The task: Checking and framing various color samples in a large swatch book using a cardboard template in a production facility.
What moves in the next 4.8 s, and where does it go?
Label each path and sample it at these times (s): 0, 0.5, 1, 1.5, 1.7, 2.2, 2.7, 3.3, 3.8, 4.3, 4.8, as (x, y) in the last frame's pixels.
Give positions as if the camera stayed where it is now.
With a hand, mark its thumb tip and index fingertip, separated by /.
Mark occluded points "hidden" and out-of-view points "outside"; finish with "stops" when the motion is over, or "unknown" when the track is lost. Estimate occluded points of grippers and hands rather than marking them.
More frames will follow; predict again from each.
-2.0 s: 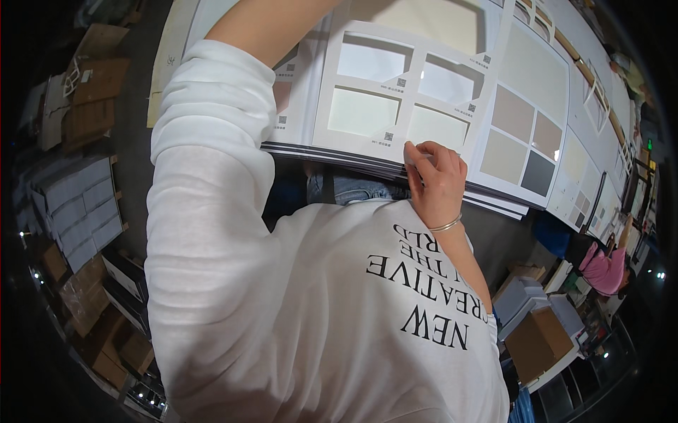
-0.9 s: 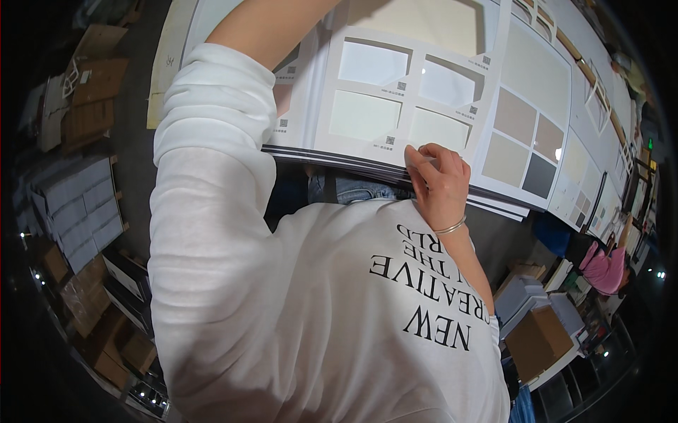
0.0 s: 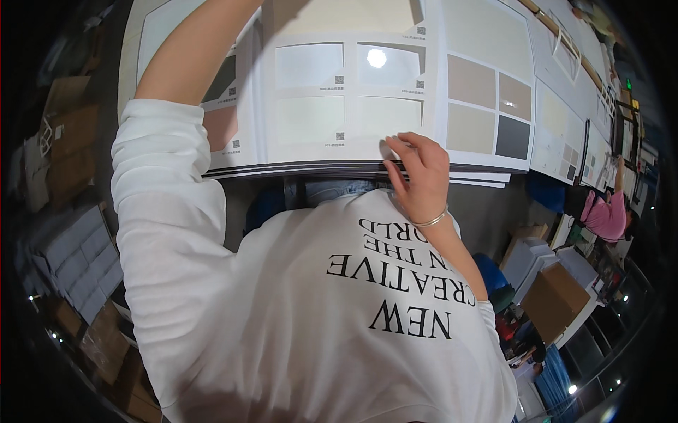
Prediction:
left hand: outside outside outside outside outside (276, 0)/outside (274, 0)/outside outside outside (273, 152)/(277, 112) (281, 169)/(284, 149)
right hand: (391, 162)/(391, 143) (389, 159)/(387, 154) (388, 160)/(386, 156) (388, 153)/(388, 126) (364, 106)/(381, 61) (292, 92)/(291, 50) (310, 0)/outside (398, 41)/(402, 6) (405, 191)/(414, 147) (405, 144)/(419, 98) (290, 86)/(278, 50)

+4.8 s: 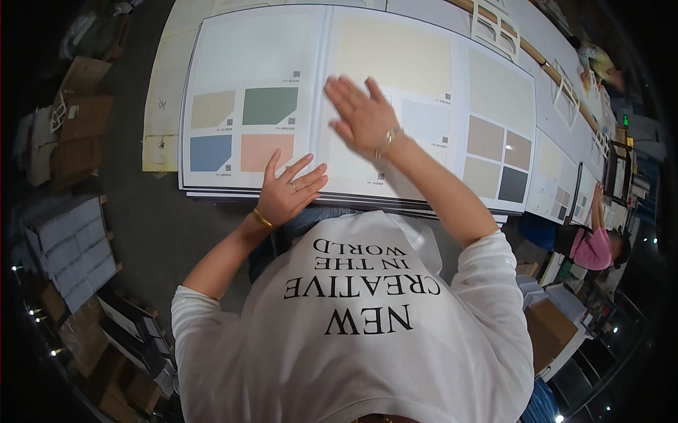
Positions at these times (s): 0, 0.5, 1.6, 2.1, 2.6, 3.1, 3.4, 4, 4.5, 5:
white cardboard window template: (391, 98) (391, 98) (370, 92) (386, 97) (417, 113) (454, 147) (468, 145) (539, 179) stops
large trifold color swatch board: (389, 99) (389, 99) (371, 94) (390, 99) (420, 115) (455, 147) (469, 146) (540, 180) stops
left hand: (316, 197)/(322, 179) (314, 194)/(316, 188) (293, 194)/(302, 185) (296, 199)/(301, 187) (235, 160)/(212, 141) (258, 134)/(235, 120) (276, 100)/(283, 99) (518, 164)/(510, 154) (466, 160)/(465, 161) (361, 98)/(357, 107)
right hand: (335, 124)/(329, 89) (338, 207)/(326, 173) (507, 205)/(515, 204) (518, 206)/(522, 205) (533, 207)/(527, 206) (512, 230)/(506, 221) (499, 220)/(496, 214) (542, 226)/(536, 213) (481, 192)/(478, 192) (523, 165)/(522, 159)

